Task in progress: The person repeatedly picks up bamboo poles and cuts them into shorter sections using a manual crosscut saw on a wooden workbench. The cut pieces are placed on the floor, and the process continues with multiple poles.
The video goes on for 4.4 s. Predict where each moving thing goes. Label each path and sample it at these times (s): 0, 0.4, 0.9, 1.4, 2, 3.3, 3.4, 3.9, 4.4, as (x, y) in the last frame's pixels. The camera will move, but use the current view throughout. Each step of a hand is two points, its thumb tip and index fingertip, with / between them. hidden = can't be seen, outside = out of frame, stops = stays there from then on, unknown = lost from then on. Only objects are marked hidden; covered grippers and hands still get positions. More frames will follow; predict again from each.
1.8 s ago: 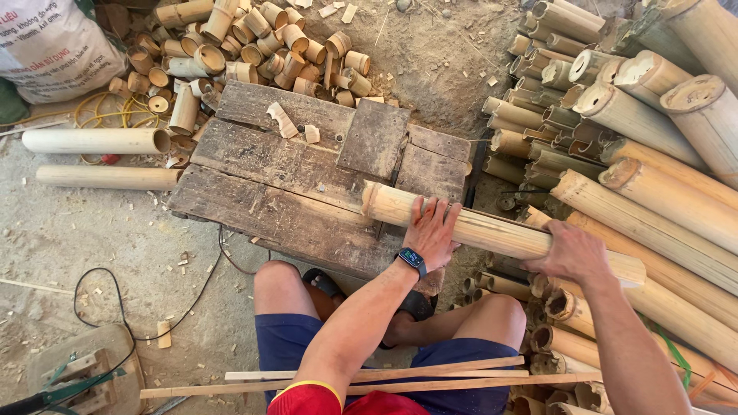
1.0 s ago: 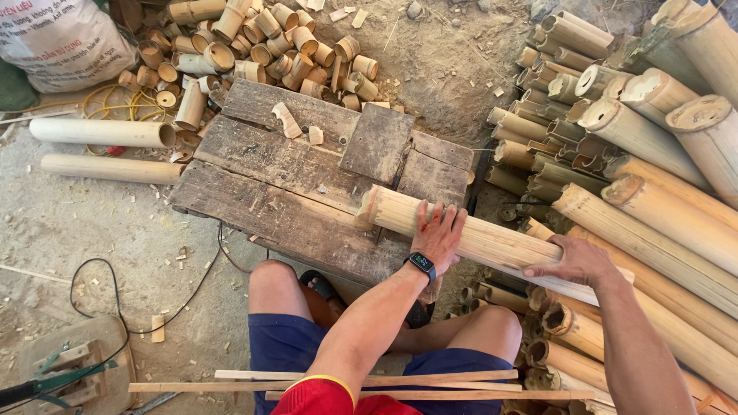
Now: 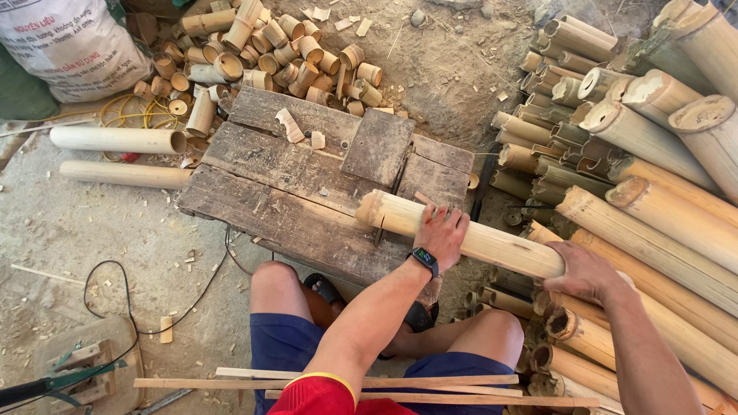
split pale bamboo pole: (494, 246) (499, 241) (497, 245) (496, 241) (496, 242) (135, 256) (159, 274) (94, 199) (162, 222)
thin bamboo measuring strip: hidden (505, 256) (501, 268) (501, 265) hidden (463, 225) (468, 224) (543, 247) (624, 260)
left hand: (453, 238)/(464, 213) (460, 245)/(468, 221) (449, 242)/(472, 203) (452, 264)/(469, 199) (460, 260)/(470, 213) (192, 273)/(193, 278) (195, 268)/(196, 275) (163, 212)/(141, 222) (361, 249)/(357, 234)
right hand: (548, 289)/(547, 247) (546, 276)/(551, 248) (544, 274)/(553, 255) (530, 269)/(563, 263) (535, 261)/(555, 253) (474, 249)/(485, 242) (479, 248)/(491, 251) (521, 252)/(519, 251) (629, 287)/(637, 280)

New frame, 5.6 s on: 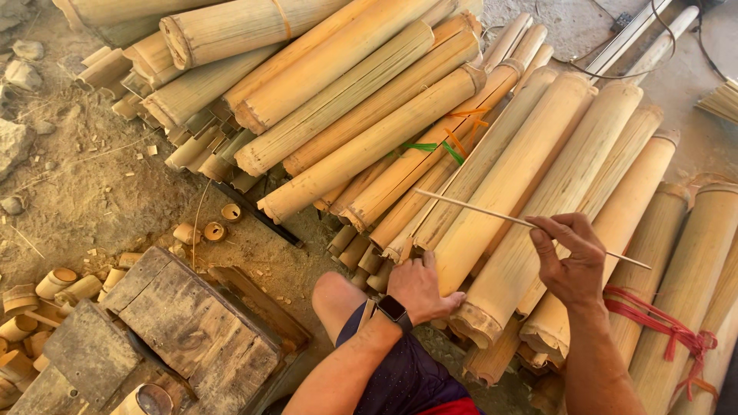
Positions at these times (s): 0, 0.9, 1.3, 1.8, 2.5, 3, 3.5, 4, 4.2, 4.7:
smooth yellow bamboo pole: (507, 184) (321, 331) (309, 342) (324, 306) (332, 311) (331, 306) (320, 312) (325, 311) (324, 312) (319, 298)
thin bamboo measuring strip: (530, 225) (305, 339) (288, 343) outside outside stops
long flat bamboo measuring strip: hidden hidden hidden outside outside outside (291, 353) (307, 313) (306, 314) (279, 310)
left hand: (457, 298)/(422, 258) outside outside outside outside outside outside outside outside outside/(168, 403)
right hand: (533, 232)/(533, 219) (320, 334)/(303, 327) (301, 347)/(287, 343) outside (332, 400)/(326, 396) outside/(333, 409) (327, 322)/(316, 316) (322, 313)/(314, 303) (324, 312)/(316, 302) (332, 316)/(293, 284)

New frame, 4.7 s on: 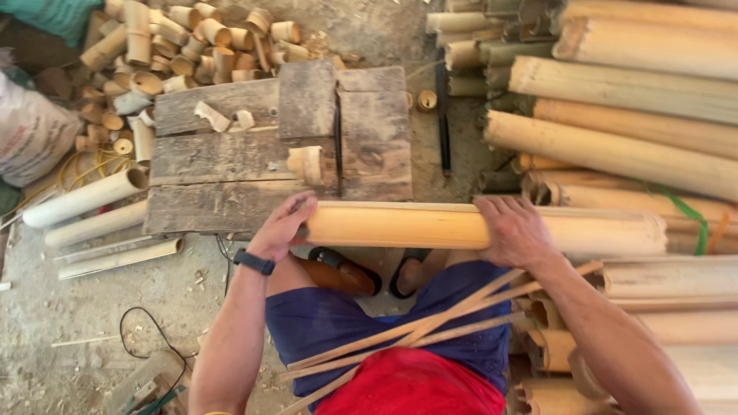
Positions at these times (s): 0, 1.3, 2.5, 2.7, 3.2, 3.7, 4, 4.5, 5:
smooth yellow bamboo pole: (484, 227) (483, 159) (488, 139) (494, 139) (494, 137) (492, 135) (502, 136) (502, 130) (508, 132)
left hand: (310, 198)/(314, 194) (407, 178)/(404, 144) (405, 159)/(405, 128) (409, 161)/(407, 123) (408, 162)/(405, 132) (416, 172)/(402, 126) (410, 154)/(411, 119) (417, 168)/(403, 123) (409, 152)/(410, 121)
right hand: (479, 249)/(476, 198) (481, 189)/(489, 143) (487, 165)/(514, 127) (493, 163)/(516, 129) (498, 173)/(513, 117) (498, 169)/(511, 112) (513, 167)/(517, 119) (497, 155)/(519, 122) (502, 144)/(520, 125)

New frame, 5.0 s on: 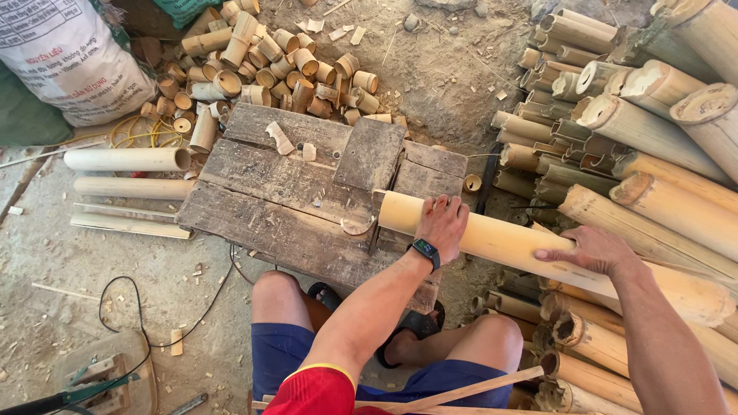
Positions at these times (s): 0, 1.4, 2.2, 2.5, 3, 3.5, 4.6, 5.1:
smooth yellow bamboo pole: (548, 254) (481, 341) (484, 355) (489, 353) (636, 313) (484, 296) (514, 282) (511, 276)
long flat bamboo measuring strip: hidden (491, 289) (466, 341) (471, 343) (642, 337) (478, 296) (496, 255) (493, 250)
left hand: (449, 235)/(460, 209) (357, 311)/(340, 284) (342, 295)/(331, 293) (342, 304)/(333, 301) (348, 199)/(340, 195) (445, 281)/(443, 247) (447, 279)/(451, 239) (448, 273)/(452, 235)
right hand: (538, 262)/(557, 246) (530, 319)/(532, 317) (453, 368)/(442, 362) (485, 342)/(474, 330) (608, 319)/(693, 316) (532, 349)/(514, 302) (518, 314)/(535, 264) (522, 312)/(536, 263)

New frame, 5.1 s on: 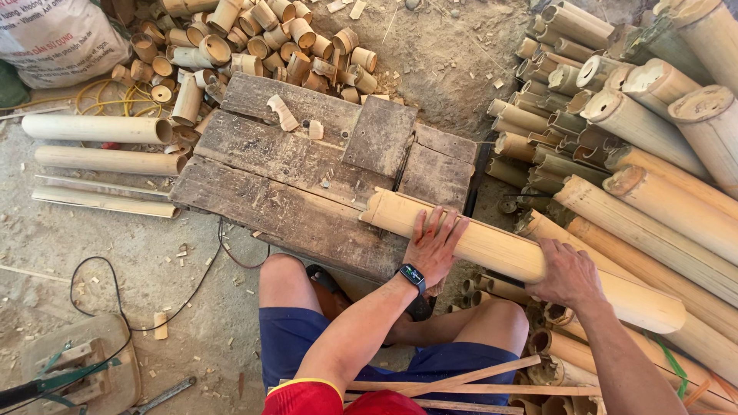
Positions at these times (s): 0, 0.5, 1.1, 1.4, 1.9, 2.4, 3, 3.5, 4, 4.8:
smooth yellow bamboo pole: (519, 258) (524, 252) (525, 247) (528, 244) (530, 242) (534, 243) (533, 246) (462, 258) (114, 258) (90, 175)
long flat bamboo measuring strip: (502, 233) (503, 249) (554, 249) (581, 249) (629, 249) (625, 249) (615, 253) (580, 301) (424, 208) (551, 265)
short jagged bamboo end piece: hidden hidden hidden hidden hidden (382, 198) (371, 202) (371, 202) (371, 202) (324, 145)
left hand: (456, 255)/(465, 217) (462, 253)/(475, 223) (454, 231)/(467, 204) (463, 243)/(478, 211) (453, 233)/(465, 199) (471, 252)/(476, 210) (461, 246)/(462, 197) (499, 351)/(471, 288) (178, 266)/(190, 259) (301, 163)/(296, 141)
right hand: (527, 291)/(541, 246) (537, 284)/(546, 239) (534, 286)/(555, 233) (544, 277)/(551, 235) (538, 272)/(558, 230) (541, 261)/(555, 239) (535, 274)/(549, 238) (477, 297)/(497, 251) (452, 282)/(465, 294) (540, 354)/(545, 365)

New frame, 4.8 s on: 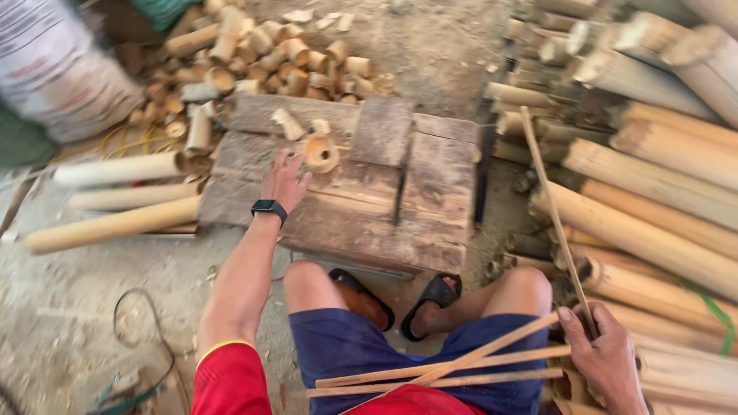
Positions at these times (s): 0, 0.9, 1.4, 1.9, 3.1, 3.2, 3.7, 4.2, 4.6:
tan bamboo pole with knotted end: (652, 248) (652, 248) (624, 231) (678, 229) (447, 283) (456, 282) (498, 289) (479, 287) (470, 290)
long flat bamboo measuring strip: (558, 225) outside outside outside (450, 277) (453, 277) (474, 279) (462, 372) (455, 397)
left hand: (304, 176)/(296, 157) (542, 217)/(530, 200) (534, 186)/(512, 186) (624, 195)/(571, 173) (298, 261)/(303, 249) (306, 254)/(307, 243) (336, 255)/(341, 242) (328, 261)/(331, 243) (327, 265)/(327, 241)
right hand: (564, 313)/(574, 325) outside outside outside (482, 290)/(481, 274) (484, 289)/(486, 271) (494, 306)/(503, 268) (463, 381)/(469, 361) (468, 375)/(468, 354)

